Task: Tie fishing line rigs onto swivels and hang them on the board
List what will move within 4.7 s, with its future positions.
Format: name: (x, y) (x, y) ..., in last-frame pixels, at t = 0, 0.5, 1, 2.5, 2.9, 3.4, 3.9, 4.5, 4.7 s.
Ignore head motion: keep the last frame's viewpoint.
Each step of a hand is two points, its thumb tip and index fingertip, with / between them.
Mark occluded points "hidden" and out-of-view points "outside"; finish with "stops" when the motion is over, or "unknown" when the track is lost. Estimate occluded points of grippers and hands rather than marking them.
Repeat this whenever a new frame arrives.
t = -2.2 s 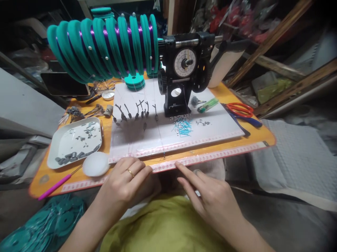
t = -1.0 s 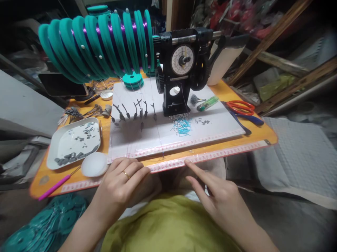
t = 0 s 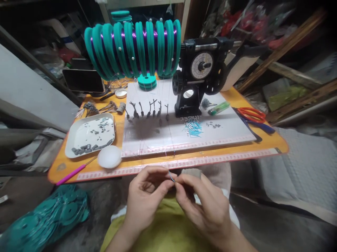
fishing line rig with swivel and blue sleeve: (173, 179) (170, 178) (167, 180) (163, 172) (164, 166) (165, 166) (164, 169) (174, 175) (165, 179)
left hand: (172, 180)/(167, 173) (166, 185)/(168, 180) (163, 185)/(163, 179) (157, 175)/(160, 178) (157, 169)/(159, 173) (157, 167)/(157, 174) (157, 170)/(159, 173) (176, 177)/(171, 181) (167, 181)/(161, 182)
right hand: (180, 185)/(175, 183) (179, 181)/(173, 178) (176, 179)/(167, 179) (186, 167)/(182, 164) (184, 174)/(177, 163) (189, 177)/(182, 162) (221, 180)/(212, 166) (190, 212)/(175, 206) (190, 203)/(177, 198)

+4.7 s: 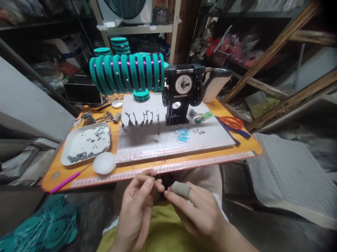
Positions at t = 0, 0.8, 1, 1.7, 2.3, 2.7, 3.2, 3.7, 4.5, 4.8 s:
fishing line rig with swivel and blue sleeve: (155, 179) (156, 174) (154, 174) (159, 179) (157, 181) (163, 176) (171, 183) (176, 184) (155, 181) (159, 182)
left hand: (156, 180)/(152, 183) (157, 177)/(152, 184) (154, 174)/(151, 181) (156, 179)/(155, 186) (151, 184)/(156, 185) (160, 183)/(167, 186) (171, 182)/(168, 189) (173, 188)/(173, 192) (157, 182)/(152, 190) (159, 182)/(156, 188)
right hand: (177, 200)/(166, 196) (172, 172)/(159, 166) (165, 170)/(155, 167) (166, 159)/(154, 154) (166, 190)/(160, 199) (156, 163)/(151, 170) (173, 187)/(171, 190) (191, 197)/(178, 198) (166, 183)/(150, 189) (160, 192)/(161, 193)

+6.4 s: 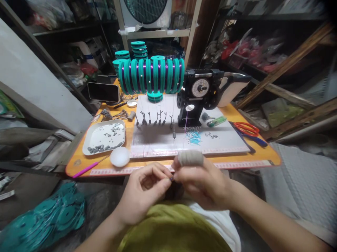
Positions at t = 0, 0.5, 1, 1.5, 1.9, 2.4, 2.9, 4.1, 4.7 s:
fishing line rig with swivel and blue sleeve: (172, 178) (177, 180) (174, 182) (175, 183) (175, 181) (175, 185) (176, 182) (175, 182) (167, 173)
left hand: (172, 180)/(167, 188) (170, 186)/(180, 187) (175, 181)/(170, 189) (175, 184)/(172, 191) (175, 184)/(173, 189) (175, 184)/(169, 192) (169, 184)/(177, 186) (172, 187)/(177, 191) (161, 176)/(166, 181)
right hand: (178, 178)/(170, 182) (175, 164)/(170, 170) (177, 192)/(178, 191) (180, 174)/(173, 174) (174, 184)/(174, 185) (178, 189)/(178, 195) (175, 167)/(169, 170) (186, 185)/(177, 188) (175, 171)/(165, 167)

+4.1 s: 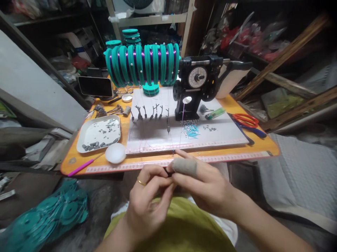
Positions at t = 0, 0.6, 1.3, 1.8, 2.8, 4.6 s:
fishing line rig with swivel and blue sleeve: (172, 178) (163, 169) (169, 165) (172, 169) (171, 165) (173, 180)
left hand: (169, 183)/(174, 186) (157, 172)/(162, 176) (160, 160)/(158, 159) (168, 157)/(168, 159) (171, 167)/(173, 160) (169, 176)/(170, 180)
right hand: (182, 181)/(173, 184) (171, 167)/(161, 163) (176, 169)/(171, 165) (179, 168)/(176, 167) (174, 169)/(170, 164) unknown

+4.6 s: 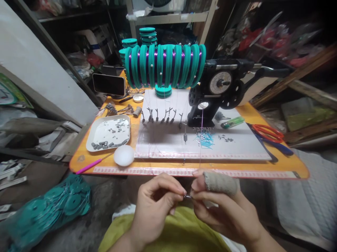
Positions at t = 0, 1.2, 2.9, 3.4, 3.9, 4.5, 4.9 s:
fishing line rig with swivel and blue sleeve: (187, 197) (162, 194) (158, 168) hidden hidden (165, 192) (162, 193)
blue-handled cutting pliers: (274, 146) (274, 146) (274, 146) (287, 145) (289, 163) (197, 216) (186, 211)
pink-handled needle tool: (89, 166) (80, 174) hidden hidden hidden hidden hidden
left hand: (183, 192)/(185, 197) (95, 166)/(96, 167) (148, 237)/(140, 241) unknown

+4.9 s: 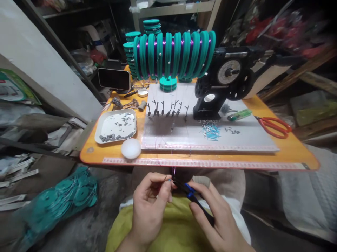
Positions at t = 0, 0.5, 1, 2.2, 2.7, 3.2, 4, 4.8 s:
fishing line rig with swivel and blue sleeve: (171, 181) (172, 184) (172, 184) (164, 176) (162, 172) (159, 166) (183, 159) (185, 159)
blue-handled cutting pliers: (194, 197) (194, 201) (194, 197) (310, 135) (289, 132) (303, 125) stops
left hand: (170, 181)/(170, 181) (173, 182)/(173, 183) (158, 174)/(164, 198) (146, 174)/(155, 193) unknown
right hand: (193, 202)/(187, 186) (186, 205)/(182, 198) (187, 205)/(182, 197) (289, 136)/(293, 124) (283, 132)/(280, 124) (183, 170)/(162, 146) (209, 142)/(190, 147) (211, 149)/(189, 149)

